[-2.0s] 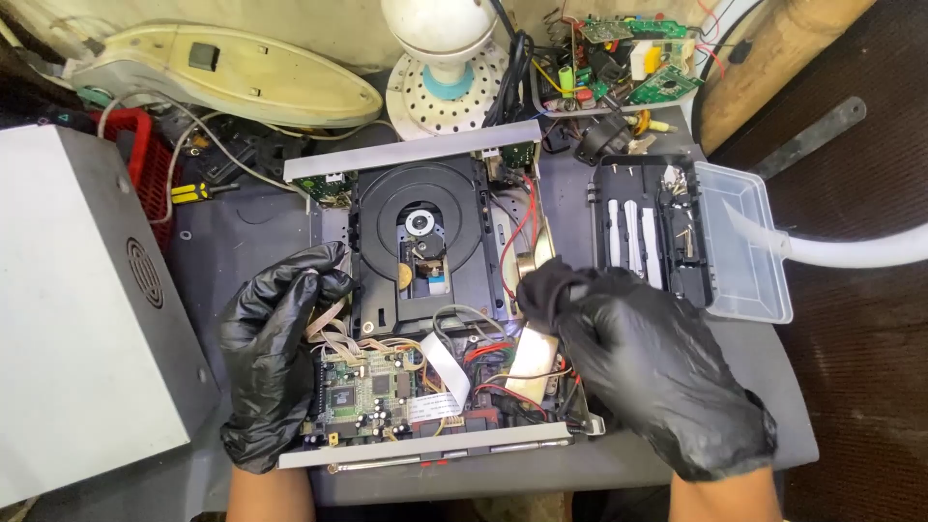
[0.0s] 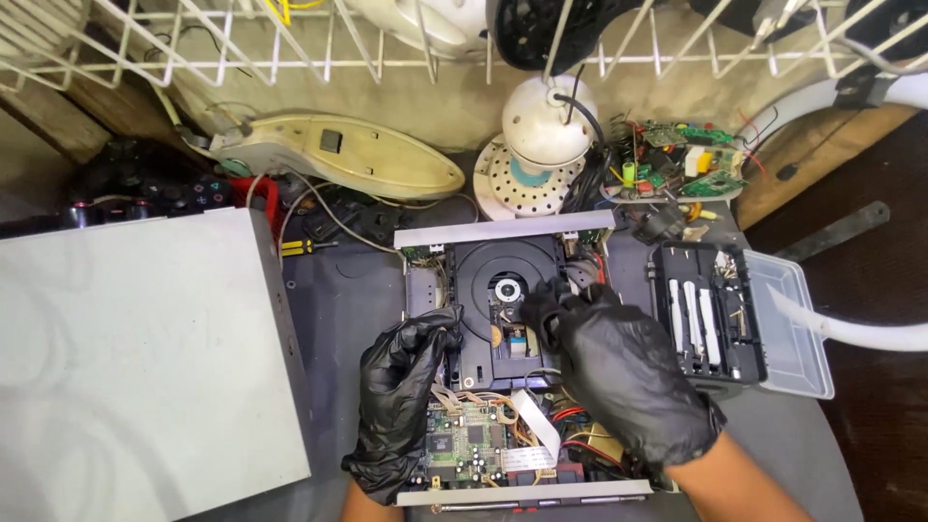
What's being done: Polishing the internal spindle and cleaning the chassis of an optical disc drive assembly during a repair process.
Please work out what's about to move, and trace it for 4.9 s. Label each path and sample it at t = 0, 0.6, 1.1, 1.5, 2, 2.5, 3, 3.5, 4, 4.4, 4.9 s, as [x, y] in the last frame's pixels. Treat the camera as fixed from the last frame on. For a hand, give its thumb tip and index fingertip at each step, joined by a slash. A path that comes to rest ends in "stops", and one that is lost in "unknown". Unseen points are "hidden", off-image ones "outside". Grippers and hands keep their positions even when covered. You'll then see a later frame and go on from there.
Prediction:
black cleaning cloth: [539, 310] [548, 354] [549, 340] [549, 360] [548, 348] [552, 353] [557, 350] [556, 348] [550, 336] [551, 351] [553, 375]
left hand: [435, 337]/[444, 319] [440, 337]/[447, 317] [448, 335]/[454, 321] [448, 337]/[457, 318] [448, 340]/[457, 323] [451, 338]/[460, 323] [449, 340]/[460, 322] [450, 339]/[457, 324] [450, 335]/[457, 318] [451, 337]/[462, 323] [451, 338]/[462, 325]
right hand: [569, 336]/[567, 324] [590, 384]/[536, 350] [581, 375]/[544, 349] [595, 392]/[552, 355] [586, 388]/[541, 352] [582, 389]/[538, 345] [591, 385]/[577, 364] [592, 405]/[553, 363] [594, 382]/[616, 400] [599, 413]/[553, 364] [654, 434]/[611, 393]

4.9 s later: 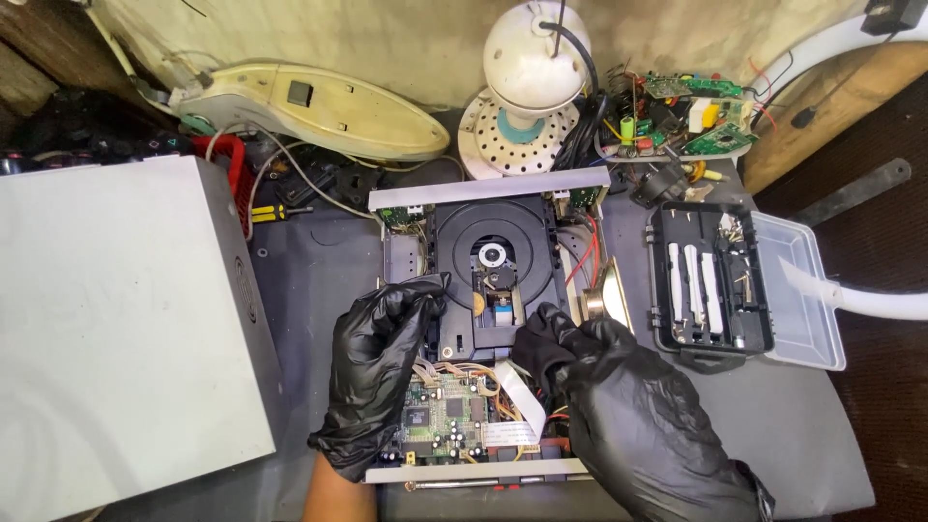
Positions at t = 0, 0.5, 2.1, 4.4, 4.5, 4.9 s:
black cleaning cloth: [541, 345] [538, 338] [530, 327] [458, 264] [473, 262] [449, 262]
right hand: [650, 407]/[604, 363] [576, 383]/[528, 338] [564, 377]/[560, 376] [510, 280]/[497, 268] [507, 281]/[484, 268] [497, 292]/[485, 268]

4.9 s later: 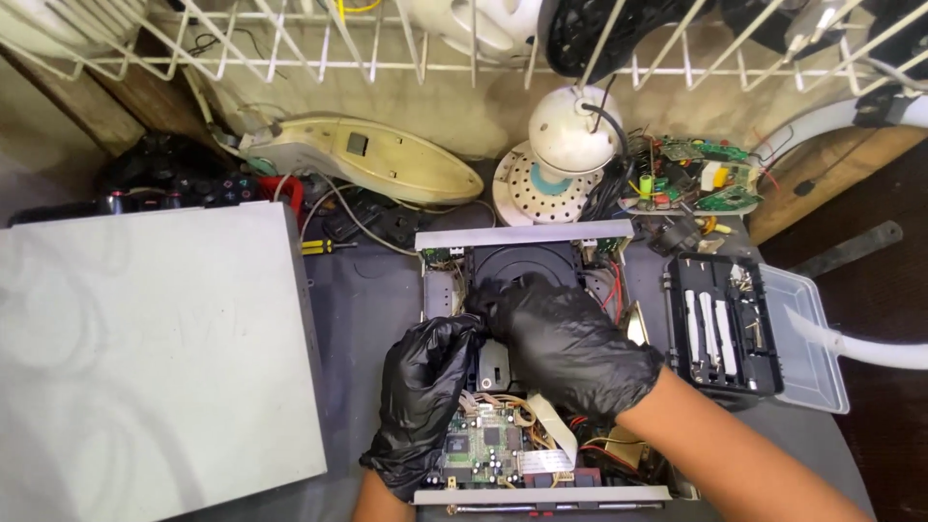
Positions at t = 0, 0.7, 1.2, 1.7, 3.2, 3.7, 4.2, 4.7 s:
black cleaning cloth: [486, 299] [484, 258] [463, 254] [515, 273] [563, 293] [519, 330] [476, 360] [439, 346]
left hand: [466, 334]/[468, 325] [461, 333]/[462, 315] [455, 333]/[457, 312] [497, 360]/[504, 337] [470, 345]/[482, 329] [422, 330]/[419, 299] [378, 321]/[402, 311] [358, 341]/[394, 307]
right hand: [529, 328]/[518, 305] [494, 275]/[505, 241] [467, 269]/[466, 253] [543, 303]/[546, 284] [602, 319]/[571, 296] [565, 346]/[560, 346] [522, 360]/[505, 347] [442, 346]/[441, 330]

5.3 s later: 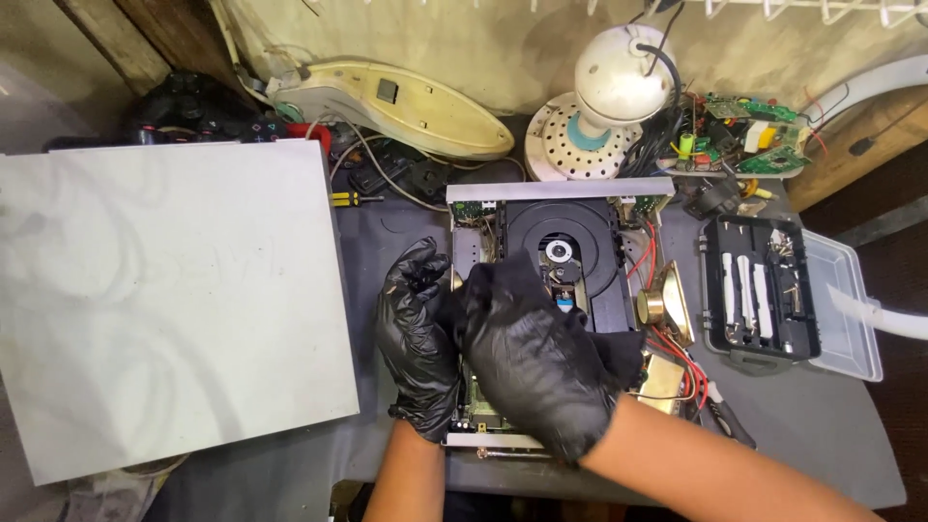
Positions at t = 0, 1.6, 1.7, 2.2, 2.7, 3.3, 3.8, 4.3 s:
black cleaning cloth: [478, 294] [447, 300] [461, 322] [505, 305] [570, 320] [603, 328] [589, 344] [565, 358]
left hand: [397, 288]/[426, 256] [365, 303]/[393, 248] [367, 307]/[396, 251] [390, 294]/[419, 255] [409, 288]/[441, 264] [406, 295]/[438, 271] [519, 380]/[495, 351] [474, 347]/[469, 346]
right hand: [475, 297]/[469, 320] [448, 266]/[438, 309] [462, 315]/[465, 315] [554, 327]/[538, 326] [556, 378]/[571, 316] [605, 358]/[576, 290] [641, 360]/[604, 353] [588, 415]/[597, 356]

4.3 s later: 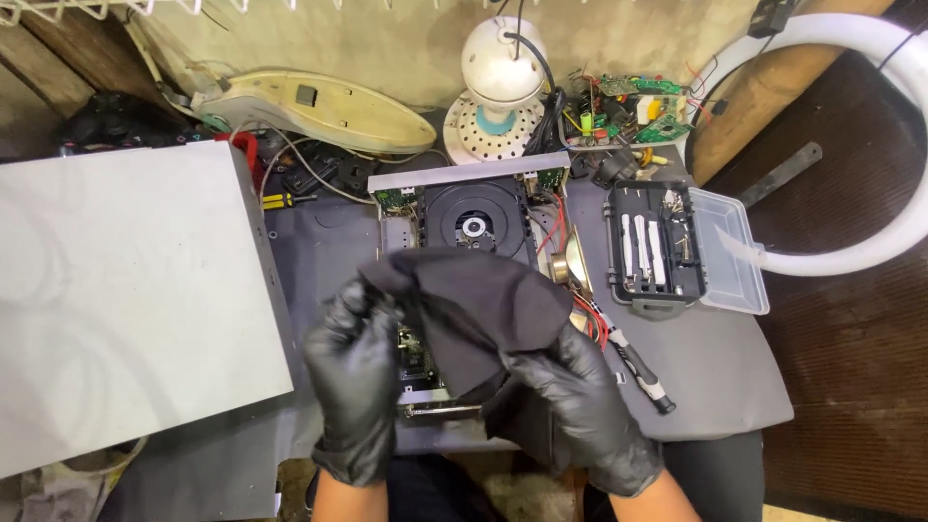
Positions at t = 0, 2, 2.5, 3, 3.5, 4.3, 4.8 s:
black cleaning cloth: [478, 312] [538, 339] [545, 287] [540, 280] [566, 282] [517, 320] [546, 288]
left hand: [396, 310]/[388, 308] [445, 307]/[463, 274] [502, 354]/[497, 327] [509, 378]/[500, 347] [504, 390]/[503, 335] [434, 307]/[450, 287] [421, 241]/[414, 223]
right hand: [504, 361]/[511, 309] [568, 314]/[551, 280] [544, 312]/[558, 263] [535, 301]/[552, 267] [588, 263]/[575, 241] [519, 305]/[512, 285] [571, 259]/[540, 246]

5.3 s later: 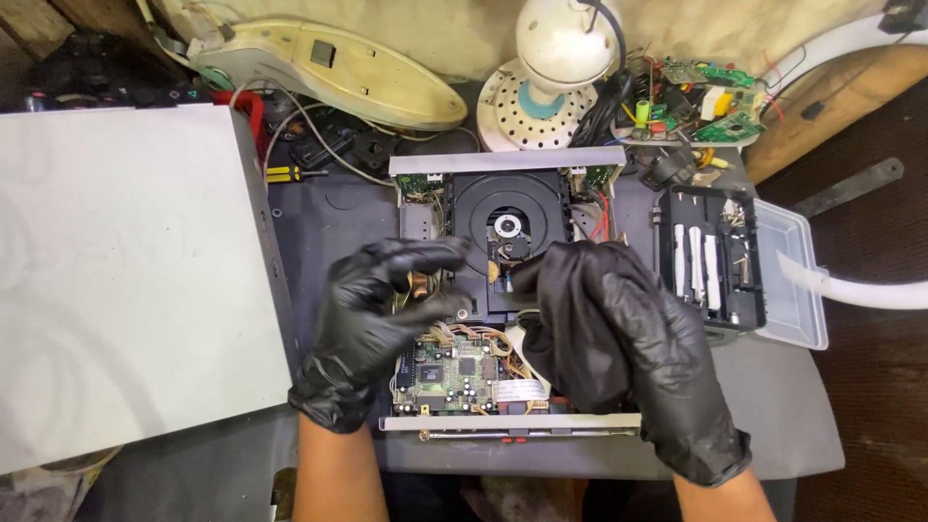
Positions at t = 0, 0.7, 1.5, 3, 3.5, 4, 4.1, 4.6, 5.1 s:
black cleaning cloth: [571, 316] [576, 298] [467, 290] [604, 347] [587, 304] [584, 300] [586, 301] [581, 318] [586, 309]
left hand: [466, 299]/[454, 259] [463, 306]/[464, 299] [400, 244]/[411, 219] [460, 301]/[455, 275] [481, 323]/[479, 283] [455, 298]/[470, 264] [489, 341]/[481, 271] [480, 325]/[480, 281] [480, 324]/[475, 284]
right hand: [610, 290]/[599, 259] [567, 321]/[551, 309] [448, 321]/[475, 319] [607, 385]/[598, 338] [567, 332]/[580, 292] [578, 333]/[583, 294] [577, 334]/[588, 298] [575, 340]/[573, 297] [583, 332]/[576, 289]

